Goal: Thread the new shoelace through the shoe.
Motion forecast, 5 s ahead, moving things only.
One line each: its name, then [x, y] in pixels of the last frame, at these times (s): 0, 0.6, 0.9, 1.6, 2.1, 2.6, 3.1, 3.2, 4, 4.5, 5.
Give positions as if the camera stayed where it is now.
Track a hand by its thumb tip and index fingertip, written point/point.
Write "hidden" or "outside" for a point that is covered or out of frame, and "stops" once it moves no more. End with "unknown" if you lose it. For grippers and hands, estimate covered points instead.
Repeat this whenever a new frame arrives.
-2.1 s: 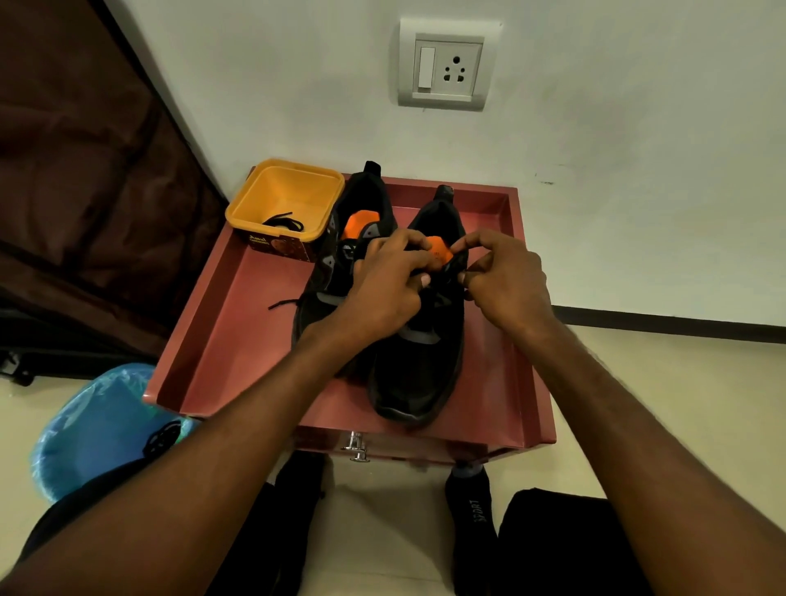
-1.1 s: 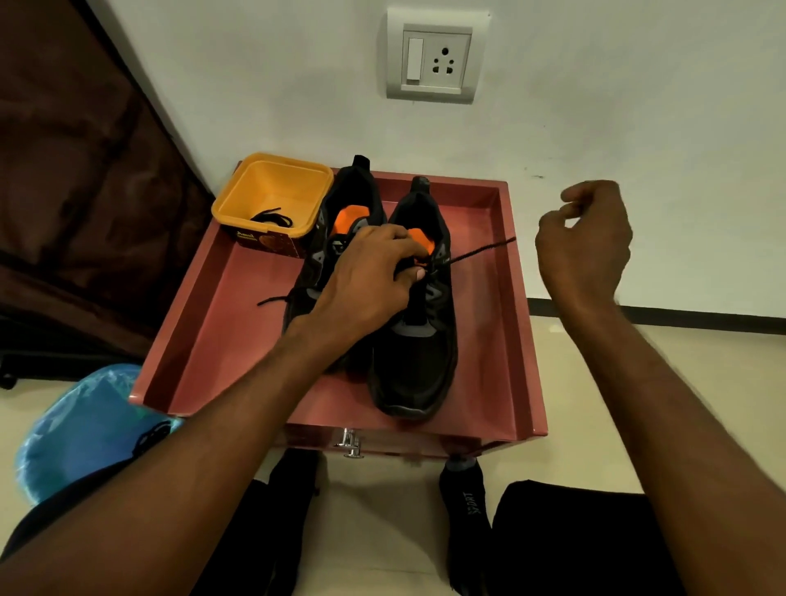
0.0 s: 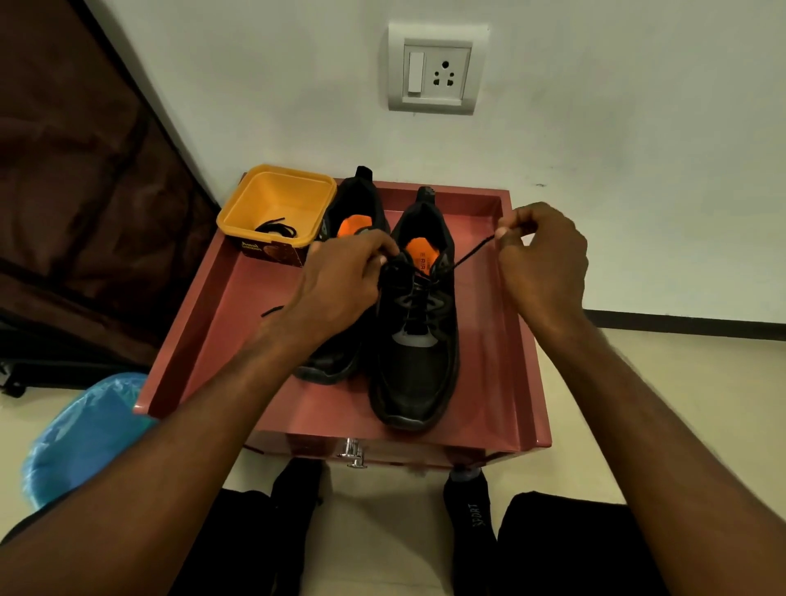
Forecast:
black shoelace: [450, 269] [442, 276] [437, 279] [428, 278] [431, 258] [428, 257] [427, 261] [427, 260] [414, 271] [411, 273] [397, 264]
left hand: [379, 255]/[394, 248] [403, 273]/[400, 272] [390, 272]/[393, 275] [389, 213]/[416, 241] [381, 227]/[382, 225] [399, 235]/[401, 240] [392, 231]/[404, 231] [376, 241]/[403, 229] [397, 267]/[406, 243] [396, 263]/[390, 257] [331, 179]/[332, 184]
right hand: [511, 232]/[503, 223] [480, 235]/[479, 226] [458, 264]/[456, 264] [444, 224]/[419, 224] [480, 246]/[476, 229] [444, 244]/[441, 219] [426, 242]/[422, 244] [434, 236]/[425, 238] [419, 256]/[410, 256] [417, 253]/[403, 246] [405, 285]/[423, 245]

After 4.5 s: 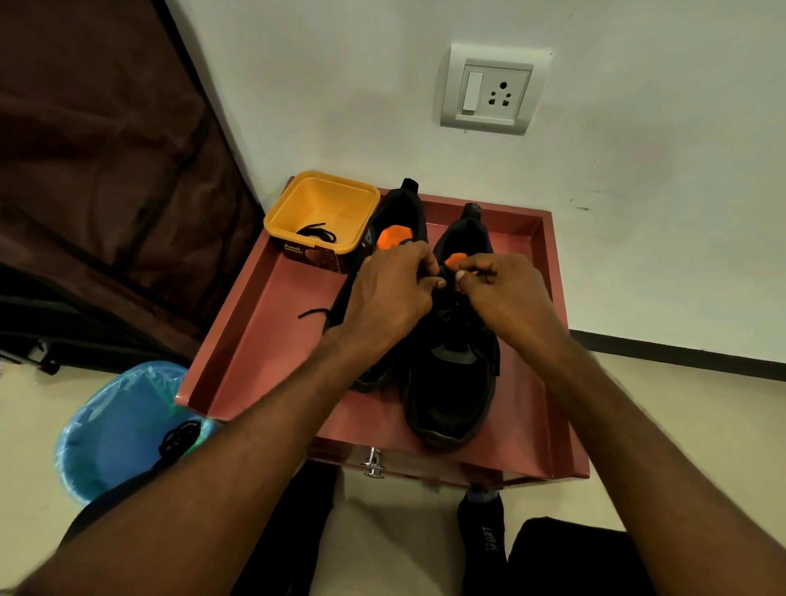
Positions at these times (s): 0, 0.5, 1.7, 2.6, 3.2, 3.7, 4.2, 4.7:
black shoelace: [453, 289] [443, 279] [448, 280] [448, 292] [440, 293] [478, 277] [491, 271] [479, 266]
left hand: [439, 277]/[434, 270] [387, 192]/[388, 196] [396, 223]/[402, 223] [429, 270]/[420, 274] [422, 275]/[416, 274] [403, 255]/[402, 262] [470, 260]/[470, 272] [471, 261]/[475, 245]
right hand: [462, 269]/[448, 261] [448, 301]/[467, 261] [478, 281]/[463, 279] [463, 281]/[434, 269] [438, 293]/[449, 298] [556, 227]/[554, 223] [524, 244]/[522, 239] [495, 245]/[490, 242]

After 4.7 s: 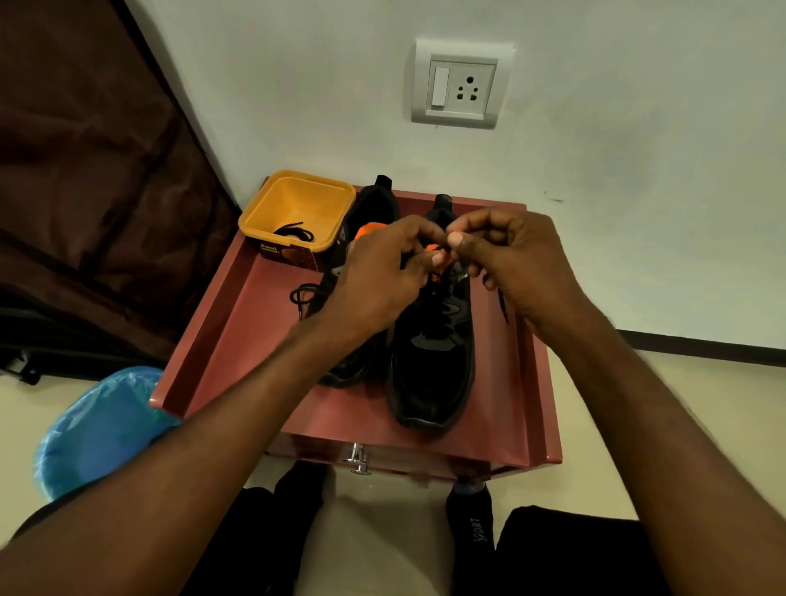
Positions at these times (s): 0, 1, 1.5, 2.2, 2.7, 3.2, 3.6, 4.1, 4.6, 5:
black shoelace: [447, 258] [446, 267] [446, 273] [442, 275] [443, 279] [440, 276] [450, 277] [444, 282] [447, 279] [437, 282]
left hand: [439, 253]/[443, 237] [441, 257]/[441, 262] [446, 257]/[447, 254] [443, 261]/[443, 260] [430, 249]/[430, 255] [409, 255]/[424, 254] [405, 255]/[423, 253] [411, 261]/[415, 240] [396, 259]/[410, 247] [413, 250]/[410, 253]
right hand: [461, 237]/[456, 235] [478, 285]/[442, 251] [472, 289]/[453, 256] [458, 289]/[448, 254] [459, 271]/[459, 275] [450, 276]/[453, 276] [490, 250]/[498, 235] [474, 268]/[477, 254] [492, 271]/[484, 270] [458, 281]/[449, 288]

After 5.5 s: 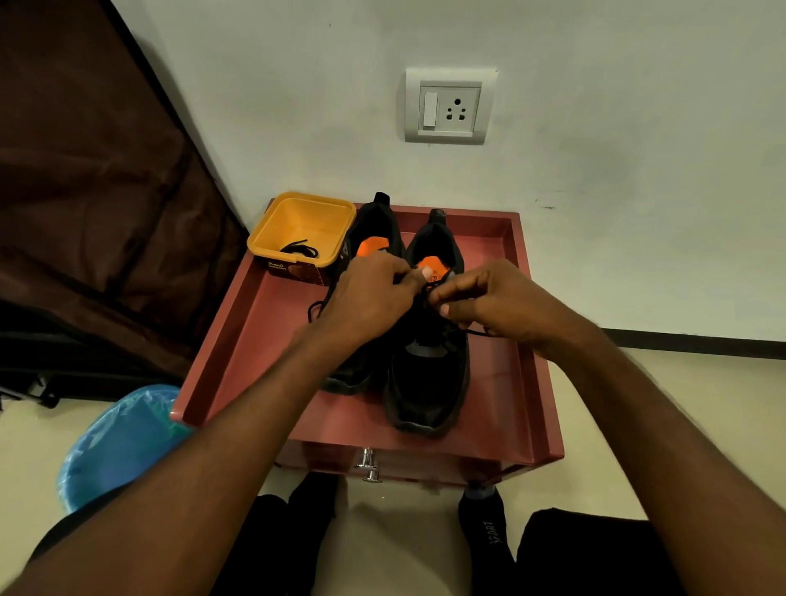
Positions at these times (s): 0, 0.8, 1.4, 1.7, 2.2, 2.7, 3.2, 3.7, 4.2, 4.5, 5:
black shoe with orange insole: [430, 327] [430, 327] [429, 329] [431, 328] [459, 302] stops
black shoelace: [300, 249] [300, 249] [300, 249] [300, 249] [300, 249] [300, 249] [300, 249] [294, 244] [279, 210] [328, 166] [506, 260]
left hand: [430, 266]/[405, 295] [404, 273]/[402, 279] [421, 290]/[434, 280] [429, 287]/[432, 265] [444, 289]/[430, 256] [413, 283]/[412, 258] [280, 274]/[284, 236] [277, 270]/[250, 209] [242, 224]/[236, 197] [324, 190]/[347, 219] [361, 271]/[367, 263]
right hand: [447, 311]/[429, 302] [463, 291]/[462, 282] [457, 297]/[449, 264] [449, 298]/[451, 260] [463, 298]/[481, 269] [467, 283]/[464, 267] [350, 248]/[343, 241] [296, 242]/[309, 233] [289, 201]/[296, 199] [342, 157]/[347, 158] [536, 245]/[542, 207]

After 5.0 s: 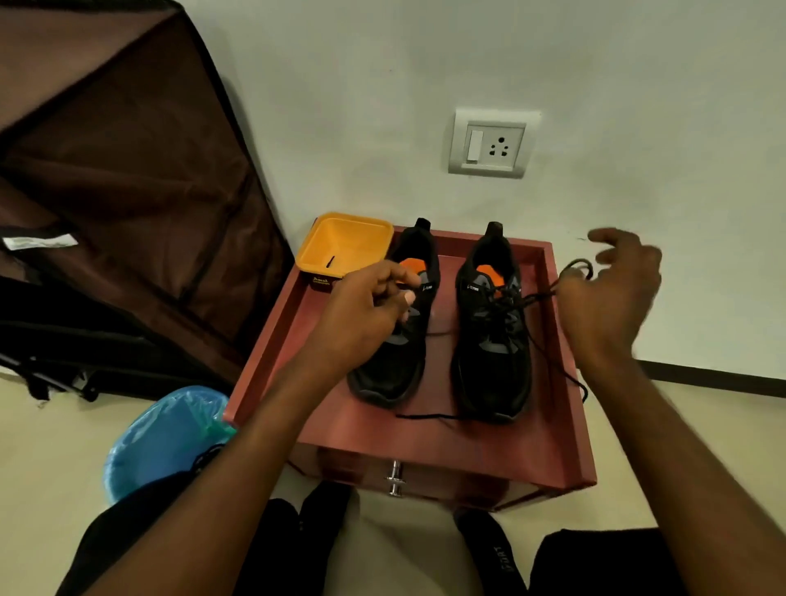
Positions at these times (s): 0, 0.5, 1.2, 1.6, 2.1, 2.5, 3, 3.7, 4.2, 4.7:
black shoelace: [547, 290] [496, 285] [555, 321] [551, 321] [545, 323] [550, 324] [554, 324] [552, 323] stops
left hand: [409, 293]/[416, 285] [403, 291]/[400, 296] [397, 281]/[395, 287] [401, 297]/[399, 301] [411, 301]/[401, 298] [413, 335]/[405, 320] [418, 335]/[415, 330] [410, 331]/[414, 331] [410, 334]/[410, 337] [381, 273]/[381, 281]
right hand: [575, 277]/[582, 242] [544, 247]/[534, 250] [463, 304]/[441, 255] [461, 302]/[446, 283] [418, 319]/[409, 309] [436, 307]/[426, 298] [444, 325]/[433, 319] [428, 329]/[425, 330] [414, 347]/[409, 297] [415, 337]/[414, 302]

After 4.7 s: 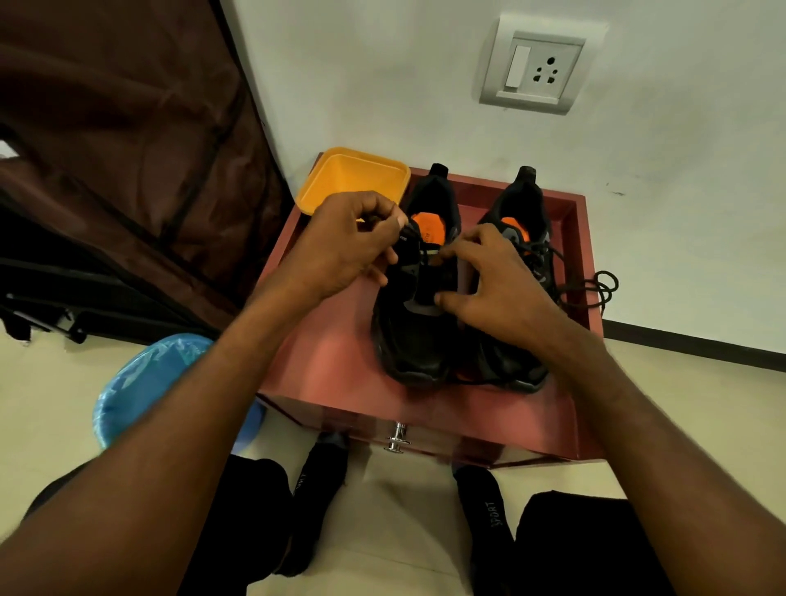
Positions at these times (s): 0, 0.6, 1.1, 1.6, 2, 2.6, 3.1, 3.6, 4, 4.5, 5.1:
left hand: [400, 220]/[400, 229] [395, 300]/[433, 253] [389, 303]/[422, 258] [395, 307]/[418, 281] [387, 306]/[395, 288] [399, 309]/[393, 301] [410, 296]/[405, 298] [405, 289]/[390, 289] [380, 186]/[376, 198] [406, 255]/[407, 262] [397, 286]/[395, 294]
right hand: [433, 295]/[434, 256] [457, 252]/[449, 257] [441, 280]/[430, 274] [430, 290]/[421, 285] [422, 293]/[422, 283] [429, 296]/[425, 301] [424, 312]/[420, 284] [426, 316]/[445, 273] [424, 304]/[454, 263] [422, 299]/[456, 287] [422, 305]/[456, 288]

